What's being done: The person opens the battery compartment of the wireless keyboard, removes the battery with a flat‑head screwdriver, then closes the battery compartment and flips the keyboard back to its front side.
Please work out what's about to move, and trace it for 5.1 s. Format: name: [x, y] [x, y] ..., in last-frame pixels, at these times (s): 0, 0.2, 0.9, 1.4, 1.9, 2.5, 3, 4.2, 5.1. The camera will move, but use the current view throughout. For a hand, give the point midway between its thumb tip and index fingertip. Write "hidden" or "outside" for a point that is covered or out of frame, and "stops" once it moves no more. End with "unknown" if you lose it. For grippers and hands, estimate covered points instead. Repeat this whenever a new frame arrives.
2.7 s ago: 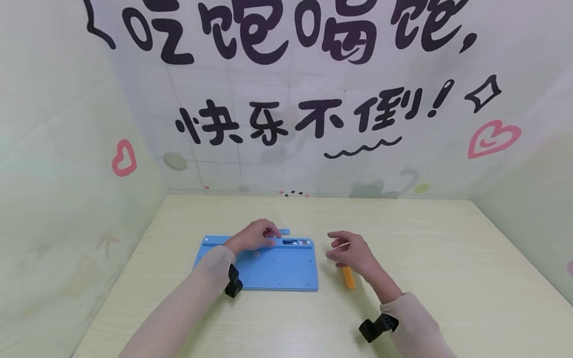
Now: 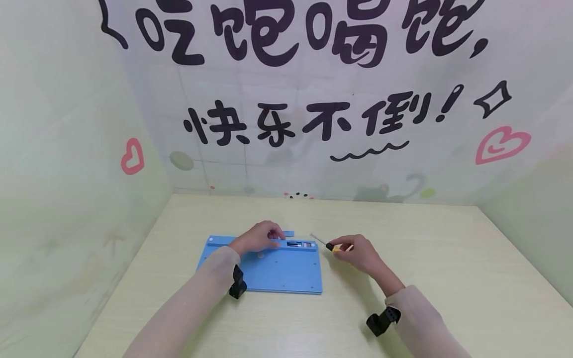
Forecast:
yellow-handled flat-head screwdriver: [336, 249] [335, 247] [331, 242] [329, 242] [327, 238] [324, 237] [321, 236] [312, 228] [303, 229]
right hand: [335, 251] [334, 249] [332, 244] [332, 244] [331, 242] [329, 239] [327, 238] [321, 232] [317, 229]

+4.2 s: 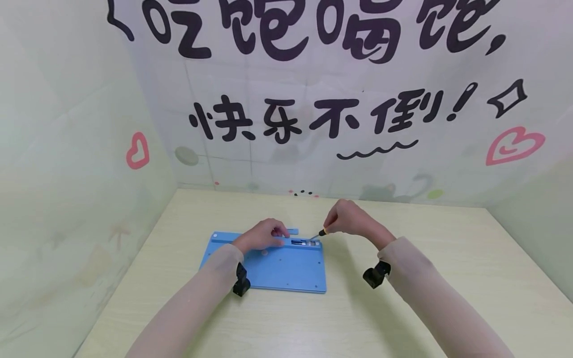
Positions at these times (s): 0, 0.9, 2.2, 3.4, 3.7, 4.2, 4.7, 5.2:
yellow-handled flat-head screwdriver: [326, 231] [319, 231] [314, 230] [335, 244] [336, 251] [338, 254] [350, 254] [362, 256]
left hand: [287, 242] [287, 242] [287, 242] [288, 242] [290, 243] [303, 245] stops
right hand: [327, 231] [323, 228] [320, 221] [336, 246] [334, 253] [335, 257] [347, 257] [358, 258]

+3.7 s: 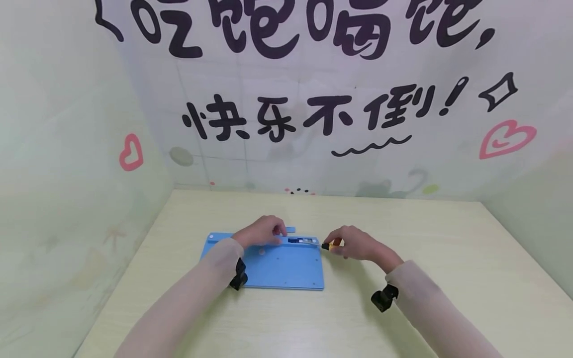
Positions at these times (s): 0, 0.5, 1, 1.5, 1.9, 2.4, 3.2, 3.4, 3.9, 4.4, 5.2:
yellow-handled flat-head screwdriver: [332, 248] [334, 251] [345, 251] [357, 252] [362, 255] [362, 258] stops
left hand: [286, 241] [299, 243] [302, 247] [301, 245] [300, 245] [301, 245] [301, 245] [302, 245] [303, 245] stops
right hand: [330, 250] [331, 254] [343, 254] [354, 254] [360, 256] [361, 260] [360, 263] [360, 262] [358, 253] [323, 266] [319, 264]

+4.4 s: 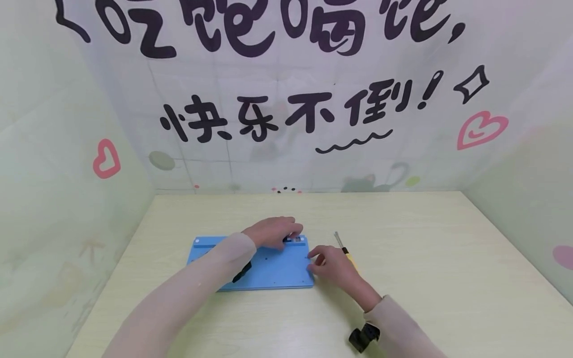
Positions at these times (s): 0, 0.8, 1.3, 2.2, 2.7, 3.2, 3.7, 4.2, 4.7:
small black battery: [287, 238] hidden hidden hidden hidden hidden hidden hidden [256, 230]
left hand: [290, 245] [293, 242] [294, 240] [300, 234] [289, 227] [269, 226] [260, 231] stops

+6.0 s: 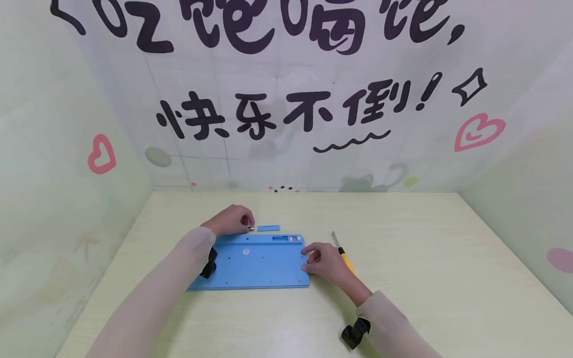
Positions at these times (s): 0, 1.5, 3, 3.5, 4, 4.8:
left hand: [253, 228] [245, 239] stops
right hand: [303, 262] [302, 249] [264, 225] [265, 228] [266, 228] [273, 224]

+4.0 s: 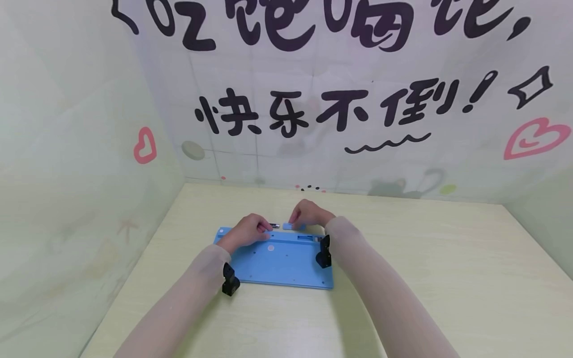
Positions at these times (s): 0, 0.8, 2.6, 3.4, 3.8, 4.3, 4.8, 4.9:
blue battery compartment cover: [295, 227] [302, 222] [308, 237] stops
right hand: [292, 226] [300, 223] [307, 235] stops

